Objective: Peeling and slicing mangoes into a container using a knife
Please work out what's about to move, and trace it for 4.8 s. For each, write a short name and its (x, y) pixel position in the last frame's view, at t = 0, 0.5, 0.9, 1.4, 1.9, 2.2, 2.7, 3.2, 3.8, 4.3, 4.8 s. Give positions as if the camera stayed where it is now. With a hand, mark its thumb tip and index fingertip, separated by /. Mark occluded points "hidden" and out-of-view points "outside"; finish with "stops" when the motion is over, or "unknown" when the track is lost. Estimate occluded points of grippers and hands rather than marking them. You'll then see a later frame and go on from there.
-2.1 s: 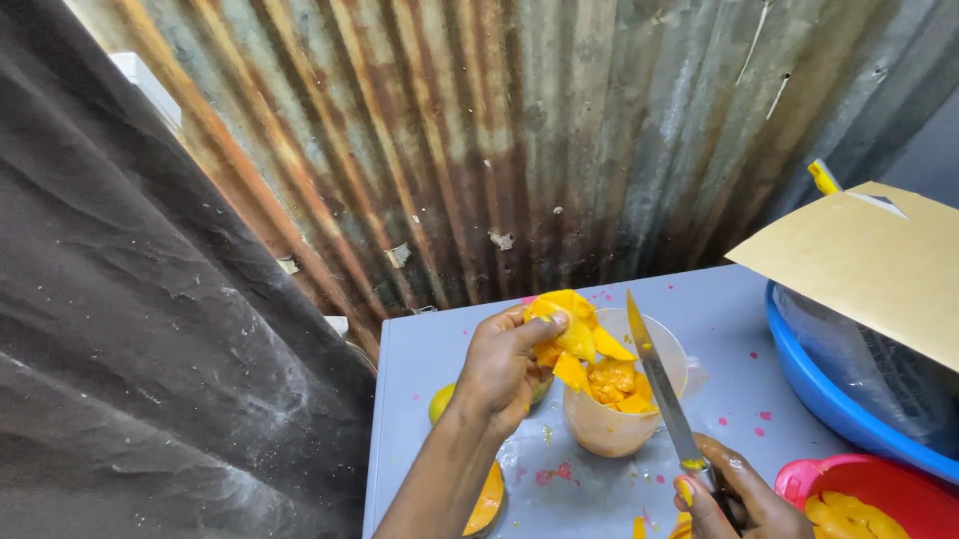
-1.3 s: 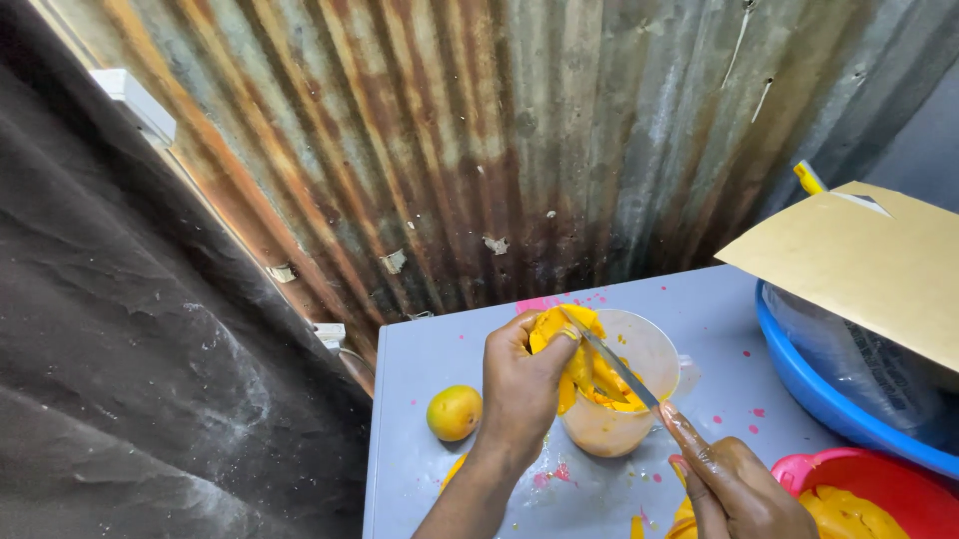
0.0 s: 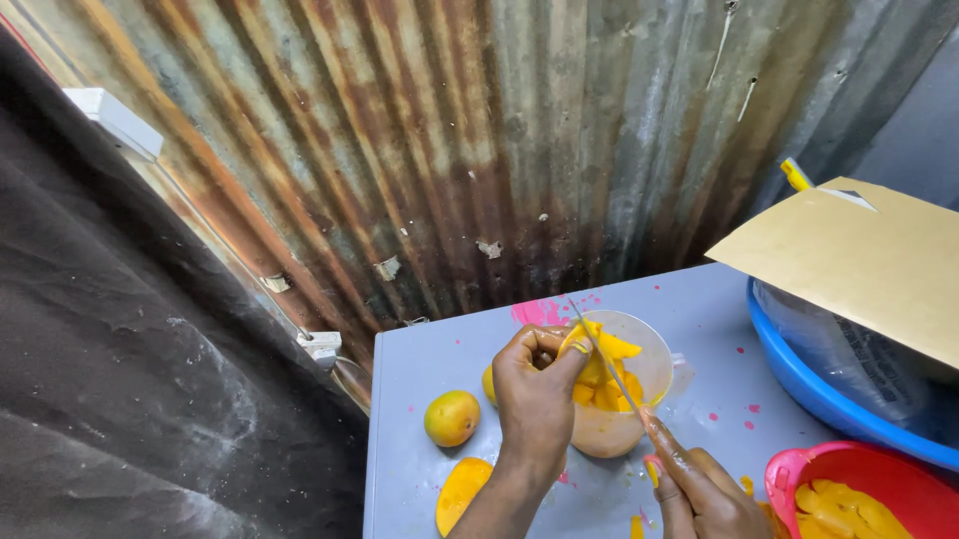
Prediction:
black-handled kitchen knife: (631, 401) (647, 415) (630, 414) (624, 396) (631, 388) (651, 396) (629, 402) (646, 412) (670, 469) (681, 472) (653, 373)
partly cut mango piece: (590, 350) (594, 348) (597, 346) (600, 351) (601, 361) (600, 365) (592, 366) (569, 351) (555, 342) (564, 346) (575, 368)
left hand: (583, 342)/(570, 357) (580, 352)/(564, 357) (577, 346)/(559, 358) (583, 346)/(566, 360) (591, 353)/(576, 365) (593, 358)/(571, 367) (574, 360)/(551, 347) (554, 349)/(543, 317) (535, 338)/(530, 317) (539, 327)/(527, 324) (558, 343)/(545, 343)
right hand: (657, 464)/(653, 409) (669, 463)/(656, 418) (653, 473)/(650, 417) (645, 459)/(644, 400) (649, 431)/(643, 384) (663, 432)/(651, 393) (649, 446)/(640, 407) (665, 427)/(628, 417) (700, 503)/(686, 503) (680, 524)/(663, 504) (644, 391)/(627, 387)

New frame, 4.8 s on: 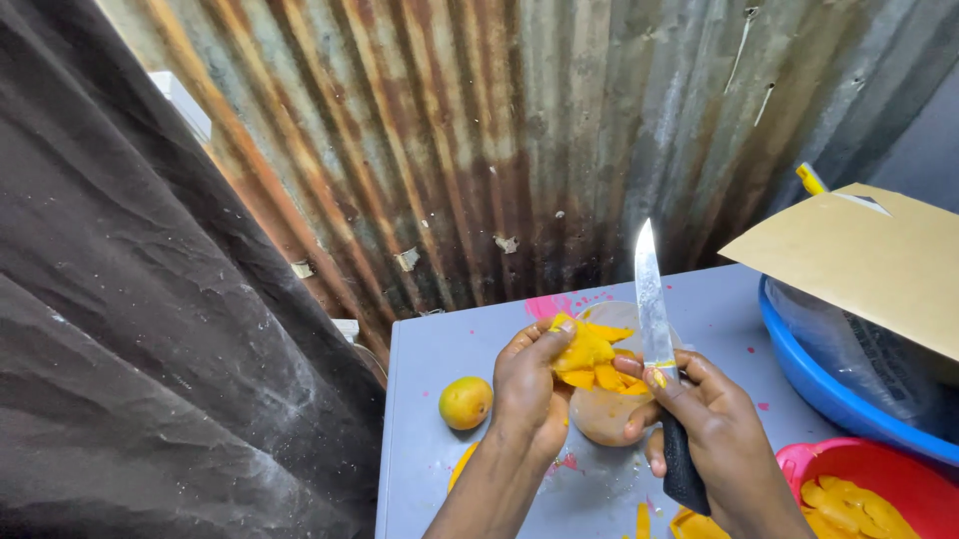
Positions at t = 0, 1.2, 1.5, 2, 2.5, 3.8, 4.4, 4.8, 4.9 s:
black-handled kitchen knife: (659, 356) (642, 397) (643, 396) (655, 384) (651, 377) (673, 377) (637, 381) stops
partly cut mango piece: (584, 352) (587, 337) (591, 330) (595, 330) (598, 326) (591, 335) (597, 346) (591, 339) (591, 337)
left hand: (570, 328)/(557, 328) (576, 343)/(566, 337) (587, 345)/(568, 343) (600, 344)/(578, 331) (609, 352)/(601, 326) (581, 341)/(585, 321) (585, 329)/(563, 340) stops
right hand: (650, 373)/(634, 370) (676, 444)/(668, 394) (677, 452)/(672, 397) (679, 441)/(667, 389) (665, 412)/(651, 370) (680, 412)/(662, 373) (653, 426)/(643, 369) stops

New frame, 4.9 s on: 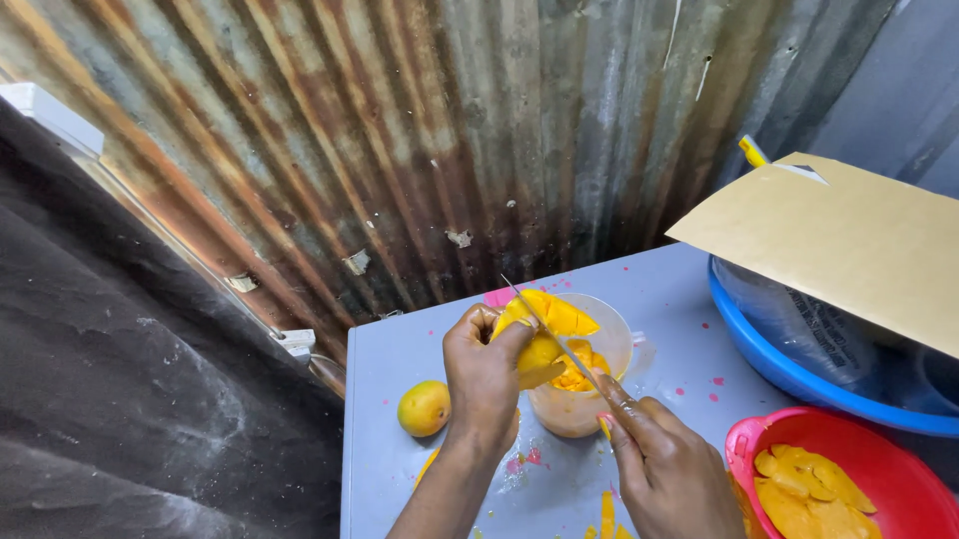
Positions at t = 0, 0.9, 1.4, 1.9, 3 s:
black-handled kitchen knife: (587, 374) (583, 343) (582, 334) (589, 330) (629, 353)
partly cut mango piece: (539, 338) (560, 348) (557, 342) (570, 342) (491, 346)
left hand: (528, 326)/(506, 341) (555, 337)/(537, 343) (555, 337)/(527, 351) (565, 345)/(528, 368) (477, 330)/(468, 319)
right hand: (612, 425)/(599, 369) (608, 392)/(595, 352) (599, 378)/(590, 343) (597, 363)/(589, 333) (634, 386)/(623, 367)

